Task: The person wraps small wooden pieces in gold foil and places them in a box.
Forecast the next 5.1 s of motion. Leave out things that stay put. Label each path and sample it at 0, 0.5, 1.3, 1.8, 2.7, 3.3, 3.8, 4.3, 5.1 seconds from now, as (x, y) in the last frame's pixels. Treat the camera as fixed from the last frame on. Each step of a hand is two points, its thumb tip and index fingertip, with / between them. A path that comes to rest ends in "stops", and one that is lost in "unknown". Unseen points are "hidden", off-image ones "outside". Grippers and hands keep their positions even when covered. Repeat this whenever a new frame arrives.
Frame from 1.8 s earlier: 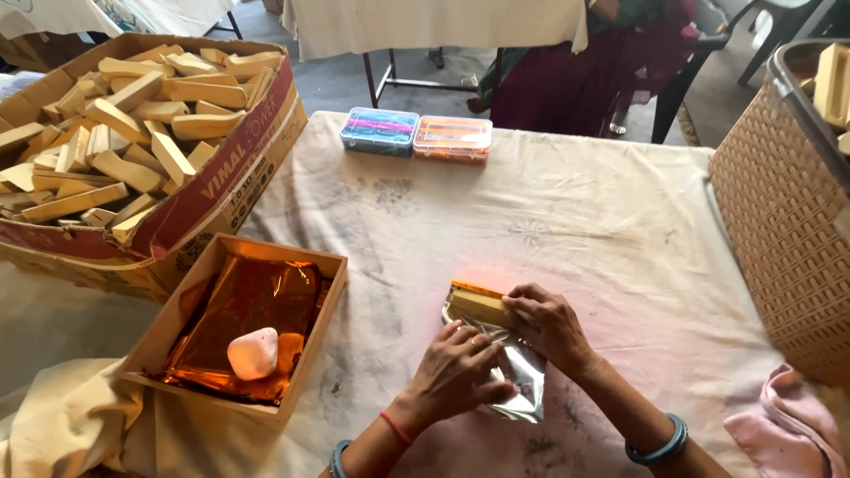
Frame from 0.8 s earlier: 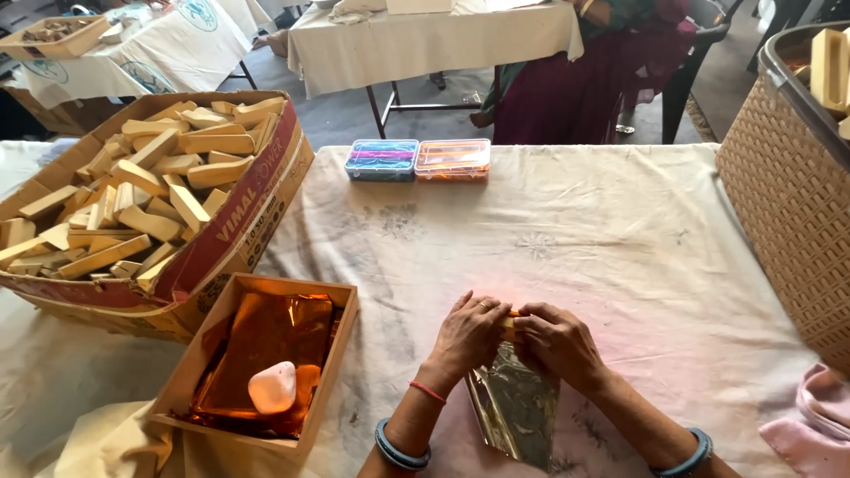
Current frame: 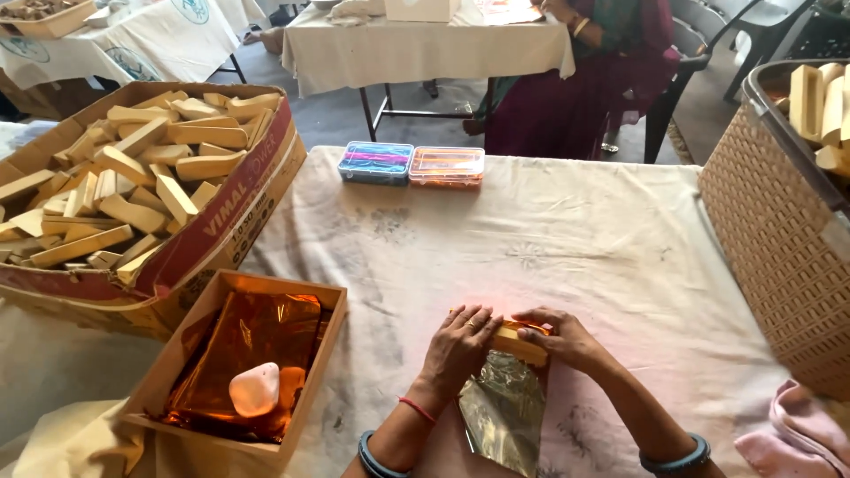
wooden block: (517, 341) (510, 338) (517, 350) (494, 340) (511, 347) (530, 331) (545, 345) (527, 343) hidden
orange-gold foil sheet: (506, 396) (500, 396) (501, 404) (509, 391) (497, 386) (503, 349) (544, 387) (524, 362) (533, 375)
left hand: (487, 339)/(498, 314) (480, 346)/(494, 312) (484, 346)/(497, 321) (505, 400)/(490, 375) (479, 358)/(481, 344) (498, 383)/(502, 366) (537, 412)/(551, 417) (440, 322)/(434, 312) (457, 320)/(461, 328)
right hand: (519, 331)/(514, 321) (516, 335)/(514, 321) (513, 338)/(519, 330) (516, 341)/(509, 315) (541, 357)/(526, 327) (555, 341)/(546, 316) (564, 353)/(559, 331) (549, 353)/(544, 328) (548, 364)/(539, 335)

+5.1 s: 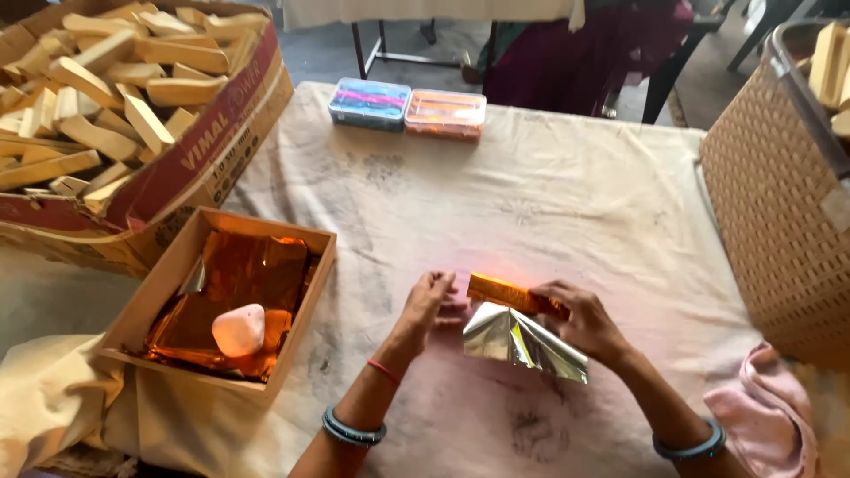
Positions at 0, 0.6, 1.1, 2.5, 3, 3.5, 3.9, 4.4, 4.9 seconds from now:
orange-gold foil sheet: (522, 328) (512, 343) (507, 327) (516, 327) (525, 339) (511, 330) (510, 338) (518, 340) (506, 318)
left hand: (450, 273)/(453, 282) (473, 315)/(466, 310) (444, 301)/(444, 278) (490, 314)/(506, 291) (512, 346)/(507, 330) (500, 320)/(501, 287) (494, 321)/(499, 287) (499, 318)/(502, 293) (497, 320)/(494, 272)

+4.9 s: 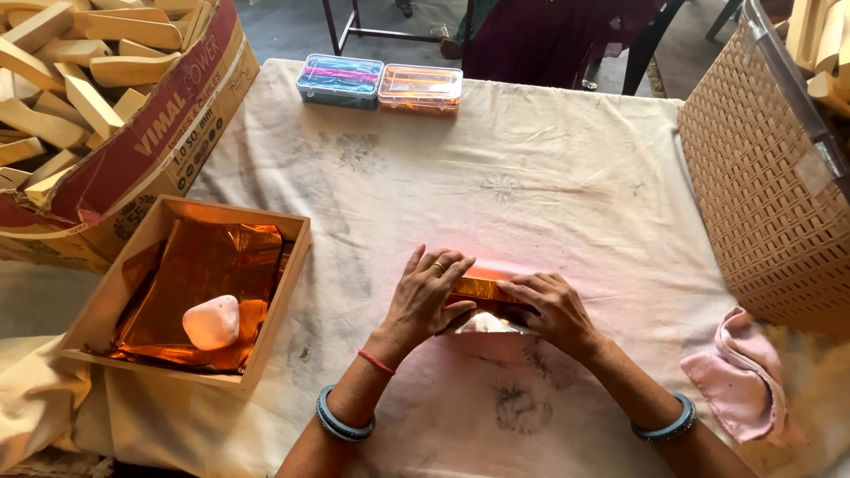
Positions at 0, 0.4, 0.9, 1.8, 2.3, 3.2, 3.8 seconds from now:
left hand: (475, 305)/(470, 256) (469, 294)/(471, 270) (469, 296)/(473, 272) (486, 367)/(477, 335) (476, 297)/(469, 297) (470, 301)/(475, 280) (470, 295)/(468, 275)
right hand: (506, 312)/(499, 284) (508, 296)/(503, 267) (507, 297)/(503, 278) (511, 300)/(513, 269) (504, 308)/(511, 279) (512, 315)/(514, 281) (512, 318)/(512, 290)

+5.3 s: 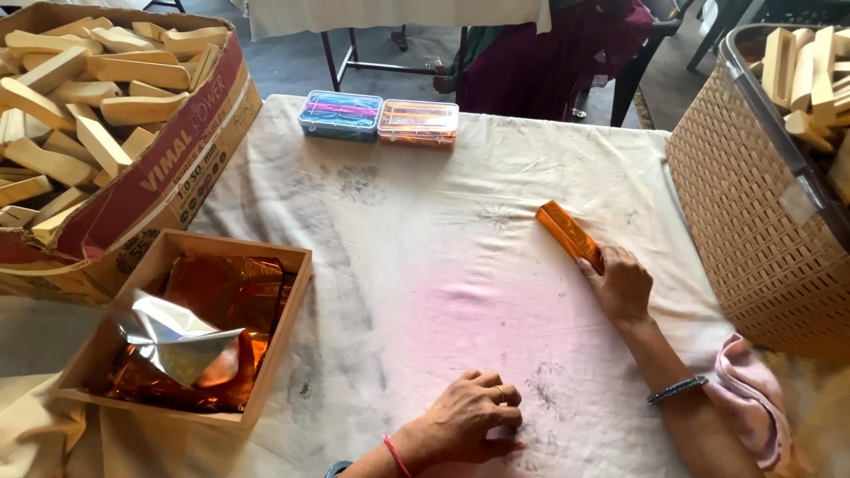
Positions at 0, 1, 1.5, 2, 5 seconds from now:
orange-gold foil sheet: (570, 235) (596, 232) (597, 235) (606, 242) (606, 242)
left hand: (521, 448)/(504, 430) (516, 440)/(506, 427) (513, 436)/(504, 423) (498, 311)/(500, 309) (502, 324)/(503, 321)
right hand: (577, 261)/(599, 245) (600, 261)/(626, 238) (591, 266)/(636, 233) (598, 352)/(633, 301) (792, 138)/(776, 104)

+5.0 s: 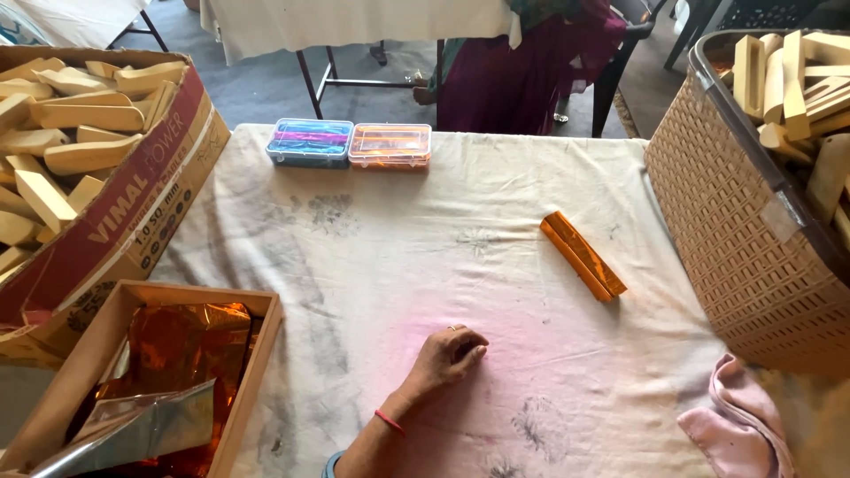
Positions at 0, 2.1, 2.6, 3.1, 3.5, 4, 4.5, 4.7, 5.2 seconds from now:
slotted wooden piece: hidden (507, 344) (504, 337) (435, 336) (430, 335) (419, 323) (410, 319) (417, 340) (418, 348)
pink cloth: (737, 425) (737, 425) (737, 425) (731, 435) (453, 350) (396, 393) (380, 397) (394, 351) (415, 340)
left hand: (482, 345)/(483, 342) (483, 364)/(472, 341) (488, 352)/(474, 331) (419, 294)/(448, 284) (416, 294)/(442, 301) (398, 290)/(421, 272) (391, 288)/(416, 270) (400, 288)/(428, 273) (414, 291)/(436, 276)

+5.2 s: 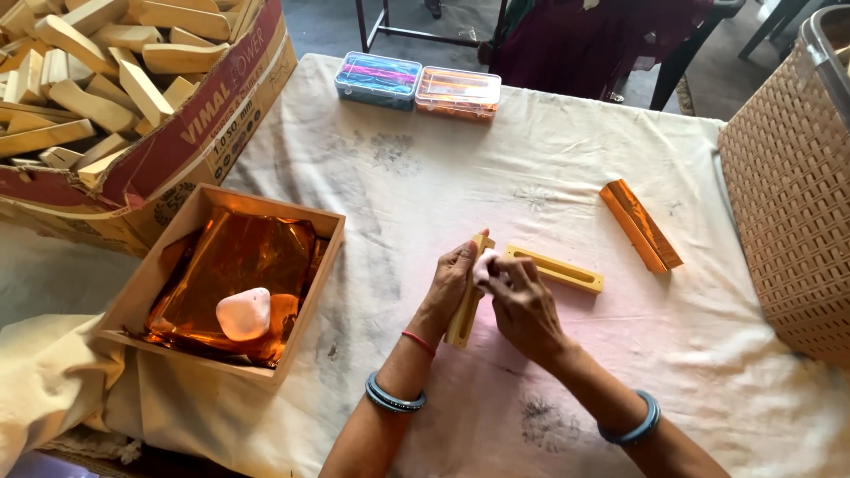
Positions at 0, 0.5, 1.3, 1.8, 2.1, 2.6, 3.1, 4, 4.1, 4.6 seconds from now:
slotted wooden piece: (467, 295) (463, 271) (452, 268) (454, 247) (457, 255) (461, 268) (461, 271) (472, 261) (470, 286) (452, 257)
slotted wooden piece: (555, 270) (555, 270) (555, 270) (555, 270) (555, 270) (555, 270) (555, 270) (555, 270) (555, 270) (534, 262)
pink cloth: (486, 270) (463, 319) (456, 321) (459, 286) (458, 300) (488, 326) (469, 257) (469, 265) (484, 241) (570, 294)
left hand: (471, 239)/(491, 230) (449, 235)/(471, 219) (446, 236)/(460, 226) (442, 240)/(464, 231) (441, 238)/(470, 223) (446, 234)/(470, 244) (454, 236)/(480, 234) (462, 243)/(481, 241) (468, 244)/(489, 242) (458, 248)/(444, 227)
right hand: (489, 287)/(478, 281) (474, 345)/(459, 331) (471, 341)/(460, 321) (456, 286)/(449, 255) (459, 249)/(456, 215) (492, 310)/(482, 287) (471, 226)/(469, 204) (471, 275)/(470, 259) (477, 249)/(474, 238) (546, 280)/(548, 253)

